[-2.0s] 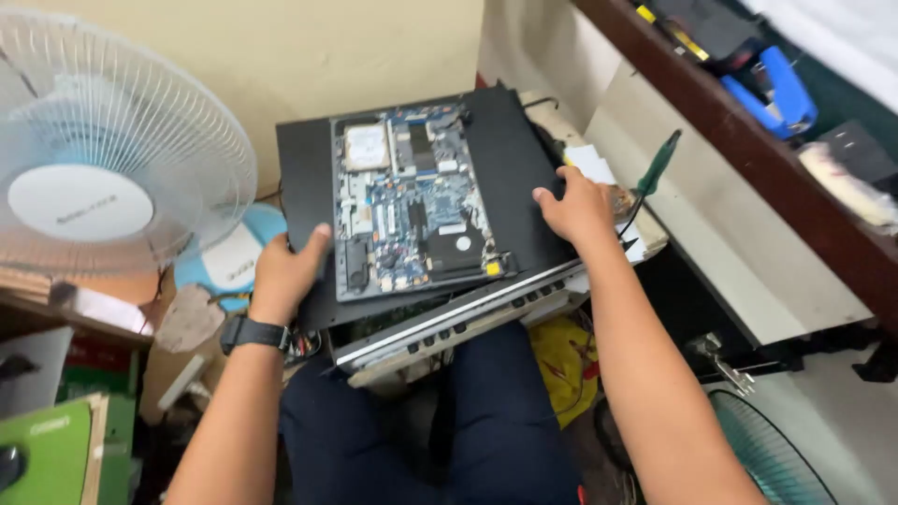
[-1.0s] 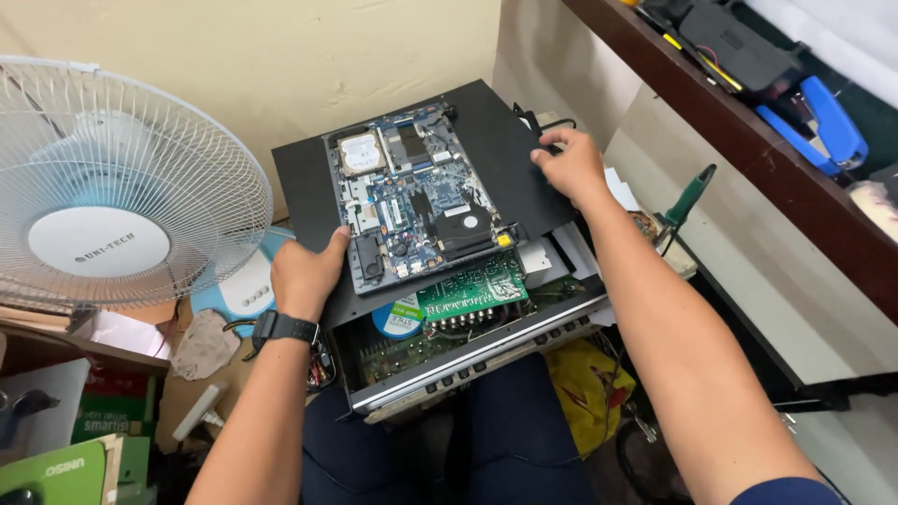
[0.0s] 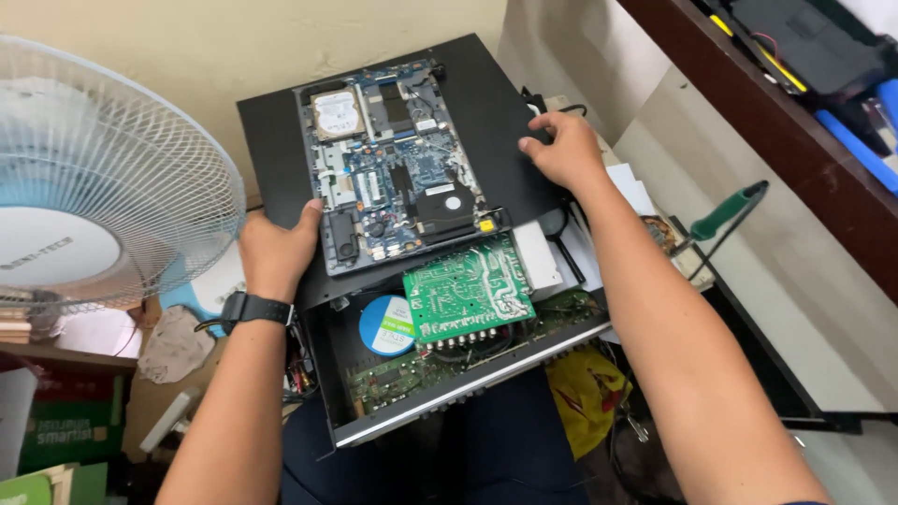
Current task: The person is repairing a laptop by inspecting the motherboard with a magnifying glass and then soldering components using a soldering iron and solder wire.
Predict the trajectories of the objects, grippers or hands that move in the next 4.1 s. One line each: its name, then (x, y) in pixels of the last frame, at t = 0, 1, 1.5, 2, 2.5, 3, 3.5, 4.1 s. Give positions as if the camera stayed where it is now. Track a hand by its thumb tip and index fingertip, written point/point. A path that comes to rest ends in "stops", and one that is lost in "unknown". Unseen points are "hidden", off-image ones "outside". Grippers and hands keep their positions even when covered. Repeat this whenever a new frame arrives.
black metal cover panel: (397, 163) (406, 164) (400, 162) (395, 156) (404, 162) (424, 163) (419, 154) (404, 157)
laptop with exposed motherboard: (390, 161) (389, 164) (366, 164) (352, 163) (367, 170) (401, 180) (420, 160) (416, 151)
black magnifying glass: hidden (556, 222) (553, 225) (628, 223) (613, 257) (515, 277) (494, 280) (545, 199)
left hand: (317, 205)/(283, 223) (323, 201)/(287, 221) (307, 202)/(282, 212) (295, 203)/(262, 221) (299, 207)/(268, 224) (316, 203)/(284, 219) (326, 194)/(297, 210) (332, 201)/(293, 216)
right hand: (524, 141)/(532, 124) (587, 246)/(571, 240) (582, 266)/(574, 259) (658, 260)/(632, 249) (638, 315)/(630, 298) (535, 295)/(541, 291) (516, 303)/(517, 295) (551, 243)/(554, 252)

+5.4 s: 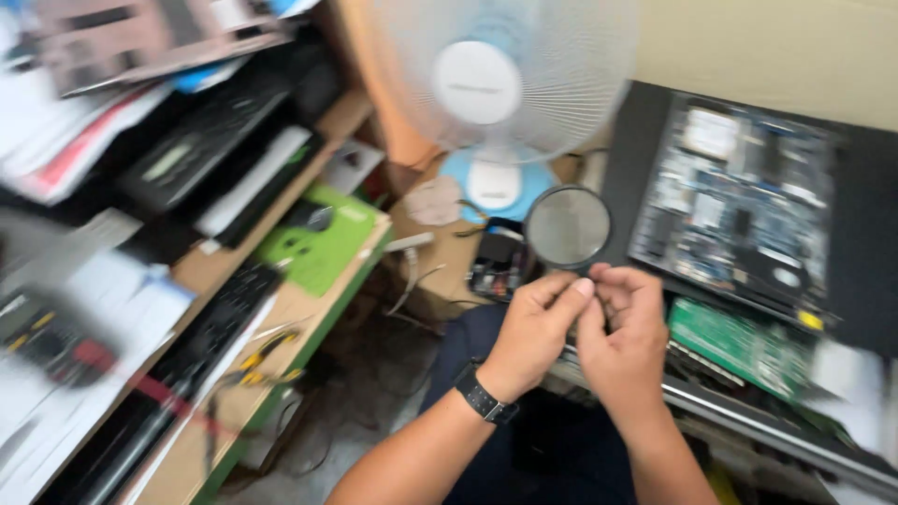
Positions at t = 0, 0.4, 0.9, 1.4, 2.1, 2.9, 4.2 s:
black metal cover panel: (765, 217) (765, 217) (765, 217) (765, 217) (765, 217) (781, 195) (846, 201)
laptop with exposed motherboard: (741, 203) (741, 203) (741, 203) (741, 203) (741, 203) (764, 190) (808, 179)
black magnifying glass: (568, 234) (331, 210) (75, 256) (75, 241) hidden hidden hidden
green circuit board with heatsink: (739, 351) (739, 351) (739, 351) (739, 351) (739, 351) (739, 351) (758, 304)
left hand: (587, 284)/(599, 292) (339, 263)/(365, 261) (114, 276)/(142, 286) (121, 251)/(94, 241) (551, 216)/(536, 202) (648, 188)/(614, 158) (685, 205)/(761, 178)
right hand: (594, 298)/(608, 273) (483, 338)/(475, 307) (481, 337)/(472, 329) (494, 326)/(486, 319) (799, 365)/(794, 352) (897, 324)/(896, 315) (831, 343)/(845, 346)

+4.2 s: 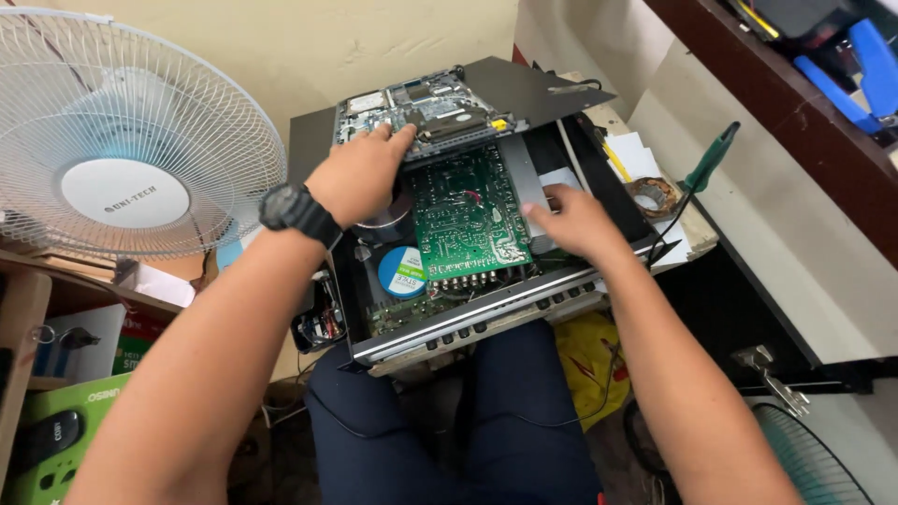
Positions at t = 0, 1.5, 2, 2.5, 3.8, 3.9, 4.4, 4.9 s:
black metal cover panel: (446, 118) (430, 104) (437, 102) (441, 103) (470, 103) (471, 104) (466, 102) (461, 98)
laptop with exposed motherboard: (418, 118) (428, 103) (429, 101) (427, 103) (409, 112) stops
green circuit board with heatsink: (470, 213) (484, 179) (455, 202) (428, 215) (448, 216) stops
left hand: (379, 180)/(408, 129) (359, 153)/(396, 127) (359, 151)/(406, 111) (368, 148)/(399, 113) (350, 172)/(398, 116) (349, 172)/(396, 117) (350, 169)/(395, 115) (350, 155)/(398, 114)
right hand: (527, 205)/(546, 195) (537, 174)/(549, 148) (512, 199)/(537, 169) (485, 233)/(510, 206) (520, 210)/(508, 218) (523, 213)/(508, 220) (513, 199)/(500, 208) (512, 214)/(501, 208)

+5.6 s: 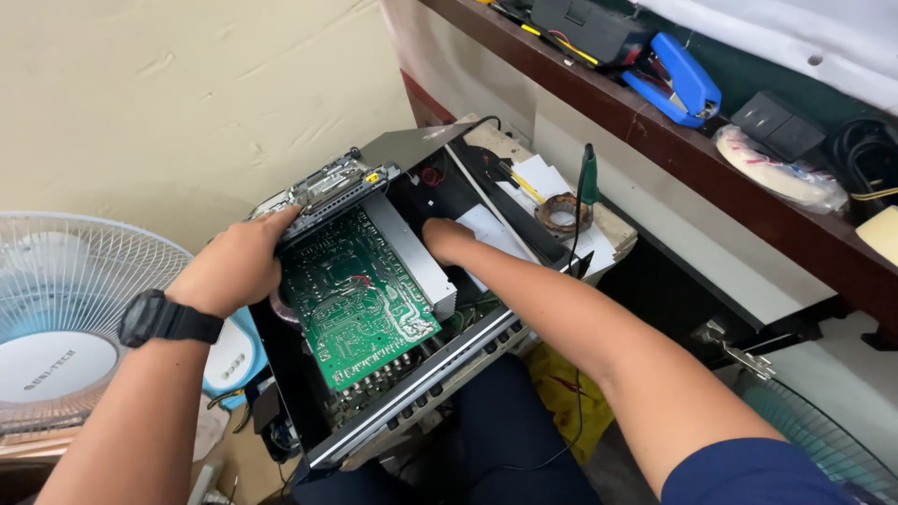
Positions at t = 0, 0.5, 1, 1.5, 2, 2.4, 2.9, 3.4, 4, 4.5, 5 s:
black metal cover panel: (345, 180) (342, 181) (332, 186) (332, 184) (332, 185) (332, 188) (325, 195) (335, 196) (356, 248) (353, 255) (345, 259)
laptop with exposed motherboard: (323, 191) (322, 190) (308, 195) (310, 193) (307, 194) (308, 196) (305, 203) (307, 206) (331, 256) (332, 258) (326, 264)
green circuit board with heatsink: (361, 292) (361, 292) (361, 292) (360, 298) (408, 262) (412, 265) (410, 273) (410, 273) (410, 273) hidden hidden
left hand: (261, 258)/(291, 214) (266, 260)/(292, 214) (265, 254)/(293, 216) (267, 252)/(292, 212) (250, 253)/(288, 210) (260, 262)/(293, 217) (272, 271)/(297, 220) (287, 281)/(309, 231) (323, 348)/(336, 295) (346, 355)/(344, 302) (372, 360)/(345, 305)
right hand: (439, 243)/(437, 250) (460, 228)/(462, 226) (451, 216)/(429, 206) (372, 246)/(412, 241) (421, 210)/(457, 203) (421, 211)/(454, 201) (444, 202)/(460, 202) (425, 166)/(431, 173) (481, 229)/(493, 237) (475, 237)/(493, 244) (469, 245)/(481, 276)

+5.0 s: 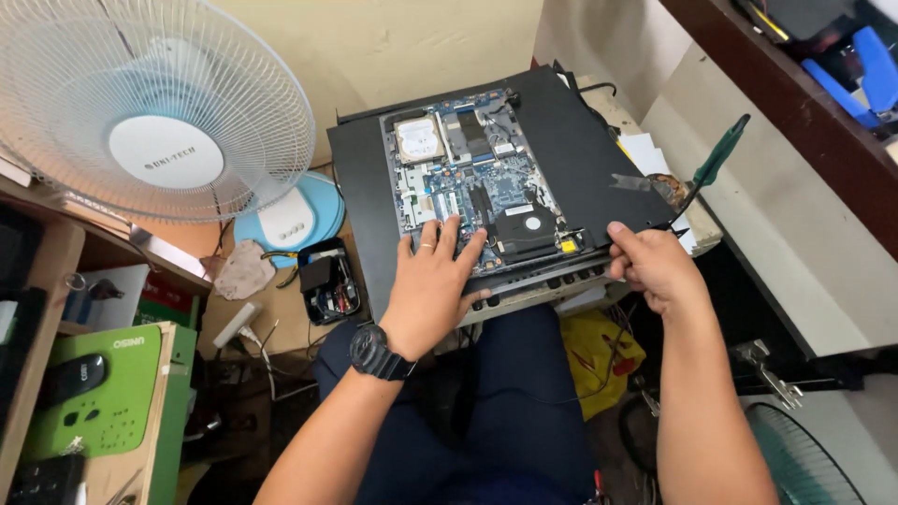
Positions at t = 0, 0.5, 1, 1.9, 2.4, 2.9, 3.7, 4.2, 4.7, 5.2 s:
left hand: (485, 293)/(480, 234) (485, 312)/(481, 238) (353, 217)/(327, 214) (353, 204)/(354, 208) (360, 204)/(362, 213) (363, 212)/(364, 213) (362, 211)/(362, 210) (362, 205)/(360, 210) (356, 198)/(357, 215) (352, 193)/(351, 209)
right hand: (611, 221)/(607, 255) (607, 164)/(617, 187) (601, 143)/(617, 148) (594, 127)/(633, 148) (599, 120)/(638, 140) (596, 123)/(639, 142) (599, 123)/(640, 138) (598, 121)/(633, 130) (596, 120)/(602, 110) (594, 116)/(598, 106)

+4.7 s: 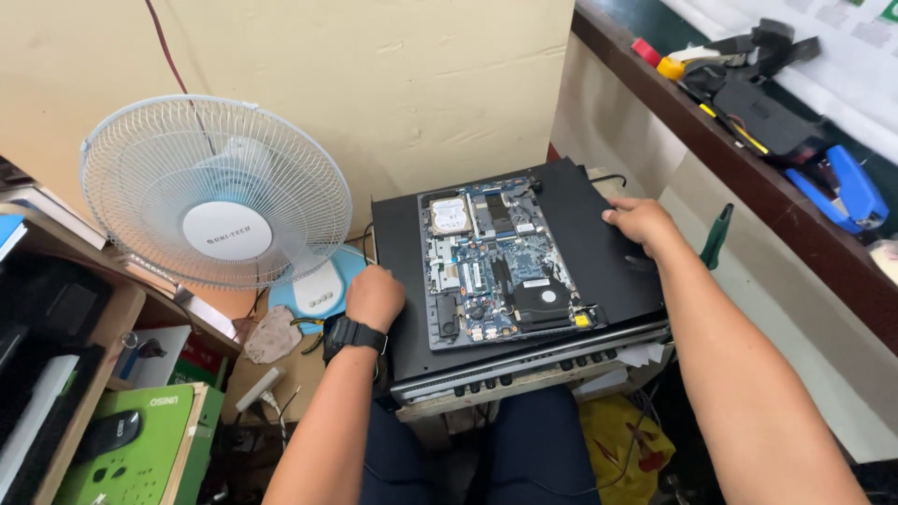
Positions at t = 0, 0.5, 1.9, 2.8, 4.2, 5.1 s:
laptop with exposed motherboard: (498, 261) (494, 260) (490, 266) (489, 264) (479, 252) (479, 252)
small piece of solder wire: hidden hidden hidden hidden (526, 281) (478, 325)
left hand: (387, 276)/(387, 291) (384, 272)/(382, 285) (377, 280)/(377, 288) (379, 278)/(375, 262) (495, 300)/(478, 267) (474, 316)/(467, 295)
right hand: (605, 213)/(611, 204) (604, 210)/(608, 201) (594, 217)/(606, 207) (591, 218)/(604, 209) (531, 265)/(522, 229) (483, 320)/(476, 319)

